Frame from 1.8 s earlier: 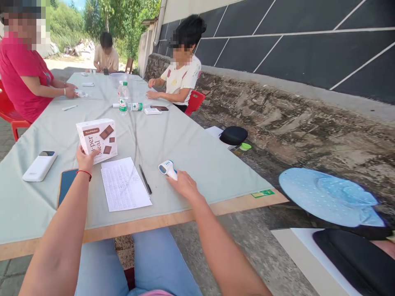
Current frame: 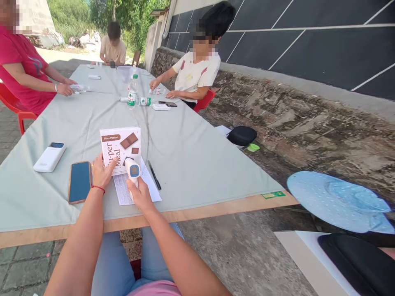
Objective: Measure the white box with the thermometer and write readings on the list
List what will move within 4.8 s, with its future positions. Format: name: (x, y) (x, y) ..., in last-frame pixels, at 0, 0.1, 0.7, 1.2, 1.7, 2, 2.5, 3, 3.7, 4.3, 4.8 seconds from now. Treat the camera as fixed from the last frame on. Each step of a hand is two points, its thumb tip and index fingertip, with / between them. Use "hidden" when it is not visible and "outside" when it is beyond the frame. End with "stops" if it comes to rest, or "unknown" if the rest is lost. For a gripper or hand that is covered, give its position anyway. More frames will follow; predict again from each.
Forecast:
white Super Meal box: hidden (120, 150) (106, 138) (110, 137) stops
white and blue infrared thermometer: (133, 173) (135, 174) (150, 175) (155, 173) (174, 167) (177, 171) stops
black pen: (154, 175) (154, 175) (154, 175) (154, 175) (154, 175) (156, 176) (160, 170) (156, 170) stops
right hand: (128, 180)/(128, 181) (131, 180)/(131, 183) (144, 184)/(142, 179) (150, 180)/(148, 172) (173, 172)/(176, 168) (154, 173)/(153, 168) (152, 164)/(148, 162) (143, 171)/(143, 173) stops

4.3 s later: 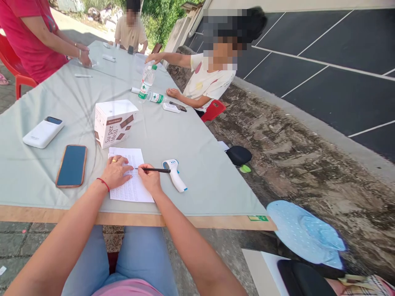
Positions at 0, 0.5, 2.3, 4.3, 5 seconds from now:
white Super Meal box: (115, 123) (115, 123) hidden (125, 141) (125, 140)
white and blue infrared thermometer: (175, 174) (175, 174) (174, 174) (138, 152) (144, 162)
right hand: (140, 169)/(139, 170) (141, 169)/(140, 170) (162, 167)/(161, 158) (133, 153)/(130, 159) (136, 165)/(136, 170)

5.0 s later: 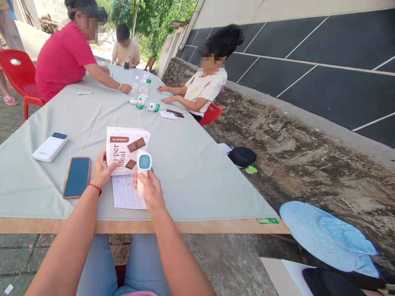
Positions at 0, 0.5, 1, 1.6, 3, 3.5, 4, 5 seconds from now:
white Super Meal box: (126, 150) (108, 134) (114, 133) (118, 127) stops
white and blue infrared thermometer: (143, 170) (157, 184) (159, 184) (174, 174) (179, 174) stops
black pen: (155, 184) (155, 184) (155, 184) (155, 184) (165, 170) (162, 173) stops
left hand: (120, 160)/(113, 152) (110, 155)/(95, 144) (110, 159)/(98, 143) (124, 169)/(124, 165) (137, 175)/(138, 171) (136, 178)/(137, 175) stops
right hand: (137, 173)/(138, 178) (150, 188)/(149, 193) (152, 189)/(150, 194) (173, 180)/(177, 176) (148, 170)/(147, 172) (145, 175)/(145, 175) stops

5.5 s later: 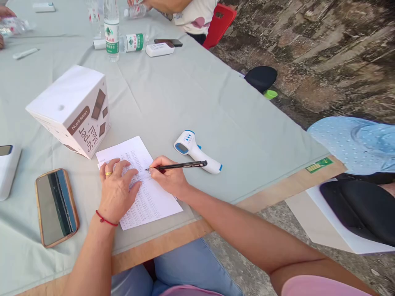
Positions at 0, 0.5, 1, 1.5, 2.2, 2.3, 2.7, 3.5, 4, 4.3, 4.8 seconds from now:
white Super Meal box: (72, 111) (72, 111) (72, 111) (72, 111) (72, 111) (72, 111) (72, 111) (75, 118) (93, 120) (99, 121) (101, 124)
white and blue infrared thermometer: (196, 152) (196, 152) (196, 152) (196, 152) (196, 152) (196, 152) (196, 152) (144, 148) (128, 153) (130, 152) (130, 156)
black pen: (177, 166) (177, 167) (160, 181) (149, 191) stops
left hand: (136, 180)/(138, 174) (136, 180)/(138, 175) (111, 182)/(121, 182) (115, 185)/(124, 192) (96, 162)/(78, 164) (95, 162)/(75, 162) (95, 156)/(48, 151) (76, 142)/(75, 136) (85, 139)/(85, 134) (90, 140)/(90, 135) (94, 141)/(89, 135)
right hand: (151, 170)/(153, 172) (151, 169)/(153, 172) (162, 163)/(149, 158) (183, 149)/(179, 142) (172, 153)/(165, 154) (173, 153)/(165, 154) (185, 148)/(200, 130) (140, 159)/(145, 167) (121, 158)/(123, 163) (123, 157)/(127, 167) (122, 160)/(127, 169)

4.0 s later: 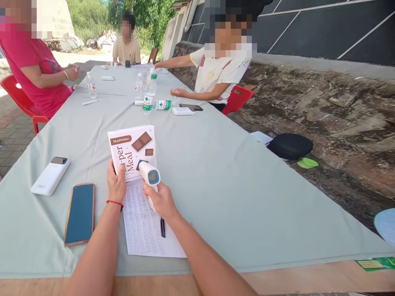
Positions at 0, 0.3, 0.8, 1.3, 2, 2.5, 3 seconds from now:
white and blue infrared thermometer: (151, 181) (153, 181) (151, 184) (152, 183) (160, 181) (180, 184) (188, 183)
left hand: (122, 163)/(121, 159) (125, 164)/(124, 160) (126, 165)/(123, 160) (125, 165)/(121, 157) (126, 168)/(114, 157) (127, 168)/(111, 157) (123, 171)/(113, 165)
right hand: (144, 183)/(144, 189) (145, 183)/(147, 193) (145, 186)/(146, 195) (145, 186)/(146, 193) (152, 184)/(152, 189) (172, 187)/(172, 185) (182, 189)/(187, 183)

